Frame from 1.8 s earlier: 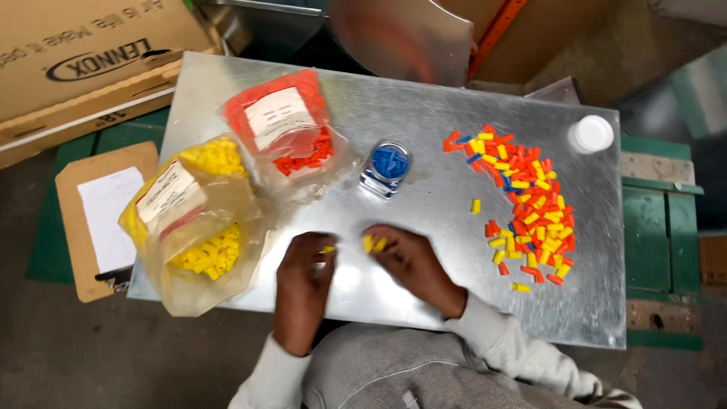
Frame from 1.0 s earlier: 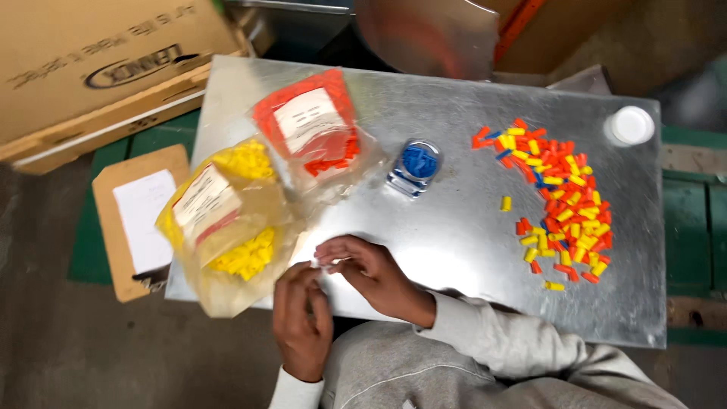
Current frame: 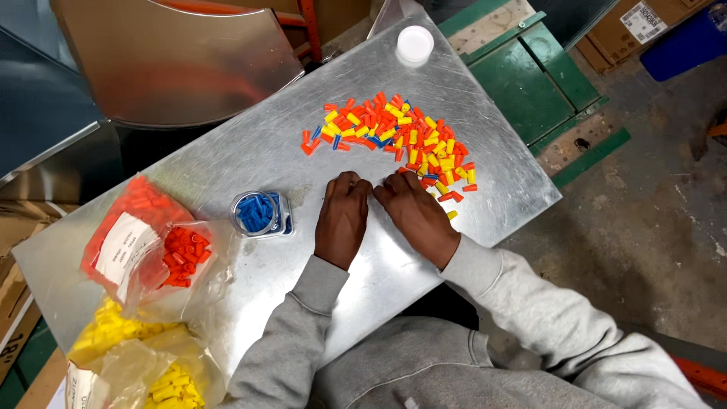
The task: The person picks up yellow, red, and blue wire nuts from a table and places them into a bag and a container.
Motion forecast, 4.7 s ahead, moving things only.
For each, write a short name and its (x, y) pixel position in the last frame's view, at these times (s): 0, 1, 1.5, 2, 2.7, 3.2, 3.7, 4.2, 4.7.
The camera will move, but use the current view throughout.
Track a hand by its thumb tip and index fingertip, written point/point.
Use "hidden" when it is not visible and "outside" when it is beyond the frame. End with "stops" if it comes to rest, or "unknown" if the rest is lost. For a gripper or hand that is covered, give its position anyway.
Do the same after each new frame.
yellow wire nut: (345, 227) (305, 328) (268, 314) hidden hidden hidden hidden hidden hidden
yellow wire nut: hidden (353, 194) (353, 194) (353, 194) (353, 194) (348, 195) (335, 241) outside hidden
bunch of yellow wire nuts: (386, 225) (386, 225) (386, 225) (414, 210) (376, 221) (381, 214) (337, 249) outside hidden
left hand: (364, 196)/(369, 192) (304, 333)/(305, 322) (273, 325)/(263, 327) outside (350, 238)/(349, 216) (371, 226)/(365, 191) (339, 248)/(336, 238) outside (272, 363)/(272, 357)
right hand: (396, 208)/(380, 194) (258, 309)/(252, 316) (278, 271)/(272, 262) (422, 221)/(422, 195) (381, 222)/(364, 210) (387, 227)/(370, 203) (342, 248)/(335, 237) (200, 394)/(185, 377) (305, 304)/(293, 300)

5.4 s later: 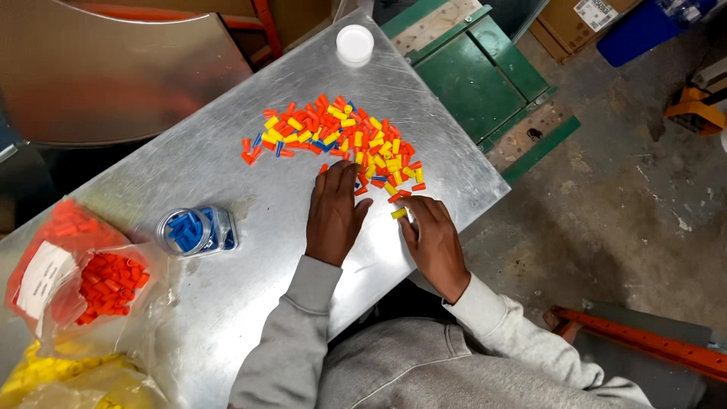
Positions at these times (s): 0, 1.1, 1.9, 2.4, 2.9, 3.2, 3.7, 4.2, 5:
bunch of red wire nuts: hidden (298, 184) hidden hidden (293, 215) (255, 298) outside hidden hidden
few red wire nuts: hidden hidden hidden hidden (336, 233) (307, 234) (271, 275) (232, 318) hidden
left hand: (368, 202)/(360, 167) (305, 182)/(303, 173) (309, 164)/(315, 156) (330, 165)/(330, 148) (284, 220)/(286, 218) (258, 296)/(260, 292) outside (112, 310)/(84, 290) (231, 317)/(228, 299)
right hand: (403, 218)/(397, 201) (363, 199)/(349, 194) (345, 214)/(337, 212) (357, 230)/(344, 230) (339, 238)/(327, 237) (313, 236)/(302, 236) (297, 251)/(278, 252) (234, 321)/(220, 326) (239, 274)/(224, 269)

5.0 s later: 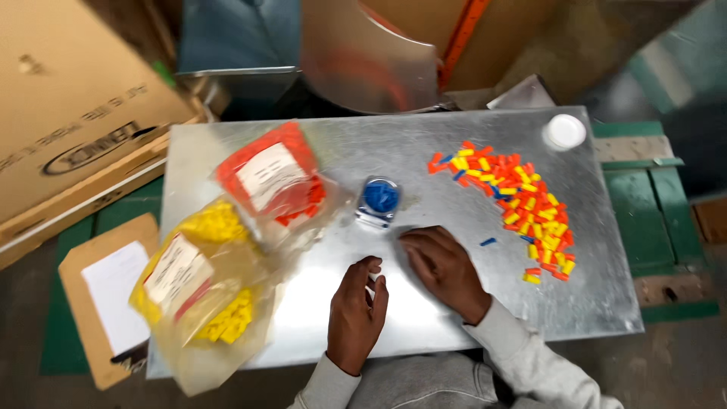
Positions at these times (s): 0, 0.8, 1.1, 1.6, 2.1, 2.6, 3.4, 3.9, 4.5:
blue wire nut: (487, 242) (483, 242) (474, 234) (460, 223) (466, 220) (463, 220) (444, 221) (389, 176) hidden
blue wire nut: (459, 175) hidden hidden (476, 231) (479, 228) (473, 229) (449, 230) (388, 184) hidden
blue wire nut: (446, 159) (446, 159) (446, 159) (446, 159) (446, 159) hidden hidden (387, 183) hidden
left hand: (379, 279)/(380, 264) (450, 178)/(454, 172) (483, 218)/(483, 210) (437, 150)/(444, 148) (426, 164)/(433, 152) (436, 166)/(439, 159) (442, 204)/(441, 185) (377, 197)/(374, 184) (452, 229)/(453, 225)
right hand: (408, 251)/(400, 240) (500, 244)/(494, 229) (497, 212)/(473, 203) (495, 204)/(470, 199) (503, 200)/(477, 200) (496, 203)/(473, 202) (478, 197)/(453, 199) (429, 141)/(390, 142) (494, 206)/(493, 190)

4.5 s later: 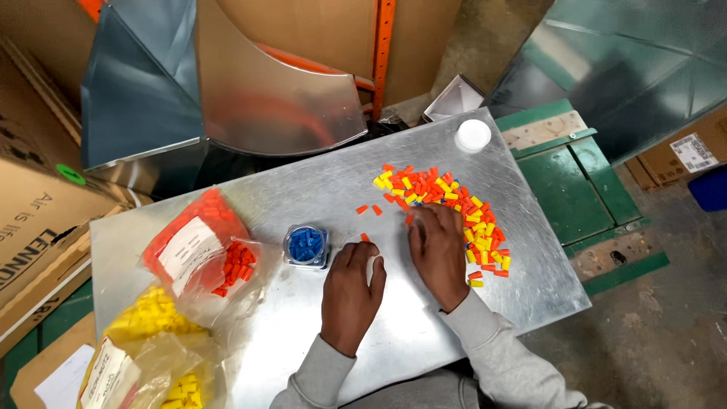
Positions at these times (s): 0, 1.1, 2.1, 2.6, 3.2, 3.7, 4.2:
handful of red wire nuts: (368, 212) (391, 202) (375, 263) (365, 305) (232, 249) hidden hidden
red wire nut: hidden hidden (423, 219) (404, 224) (374, 249) (333, 300) (340, 296)
red wire nut: hidden hidden hidden hidden hidden (318, 306) (335, 311)
left hand: (376, 260)/(377, 255) (387, 201)/(379, 206) (378, 216)/(374, 216) (369, 303)/(366, 298) (220, 239)/(209, 236) (254, 264)/(249, 266) (332, 317)/(332, 316)
right hand: (415, 225)/(411, 210) (395, 206)/(386, 199) (426, 233)/(415, 209) (404, 232)/(396, 215) (377, 260)/(363, 241) (337, 310)/(333, 298) (342, 305)/(337, 290)

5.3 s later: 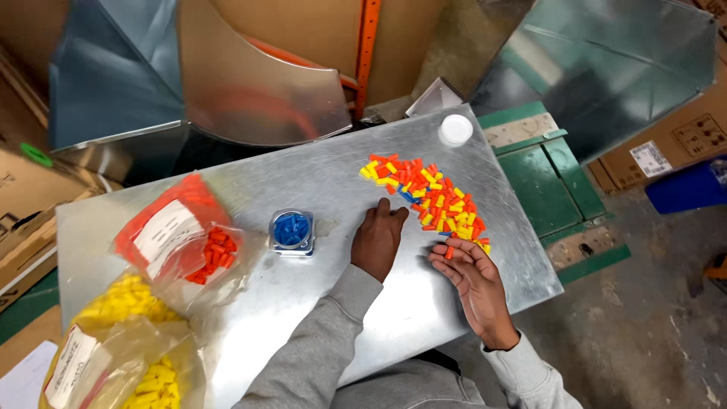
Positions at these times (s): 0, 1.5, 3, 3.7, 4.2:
pile of mixed wire nuts: (437, 200) (437, 200) (432, 201) (407, 233) (400, 262)
left hand: (398, 224)/(400, 221) (219, 274)/(228, 282) (416, 159)/(422, 159) (400, 201)/(406, 195) (391, 237)/(390, 223)
right hand: (455, 260)/(448, 241) (319, 303)/(307, 278) (468, 195)/(460, 177) (427, 210)/(412, 189) (413, 233)/(392, 218)

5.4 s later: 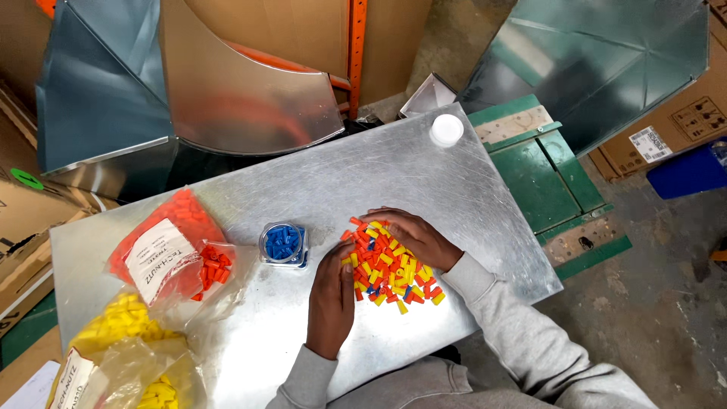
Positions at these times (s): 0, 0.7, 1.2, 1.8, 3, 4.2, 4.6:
few yellow wire nuts: hidden (347, 258) (342, 283) (393, 303) (252, 382) hidden hidden
left hand: (347, 266)/(353, 247) (351, 291)/(360, 268) (346, 289)/(345, 270) (366, 299)/(348, 256) (355, 306)/(349, 288) (334, 303)/(334, 310) (310, 320)/(315, 320)
right hand: (390, 227)/(365, 219) (379, 301)/(373, 288) (375, 308)/(370, 292) (393, 284)/(367, 283) (255, 359)/(230, 378) (356, 304)/(334, 321) (360, 298)/(343, 316)

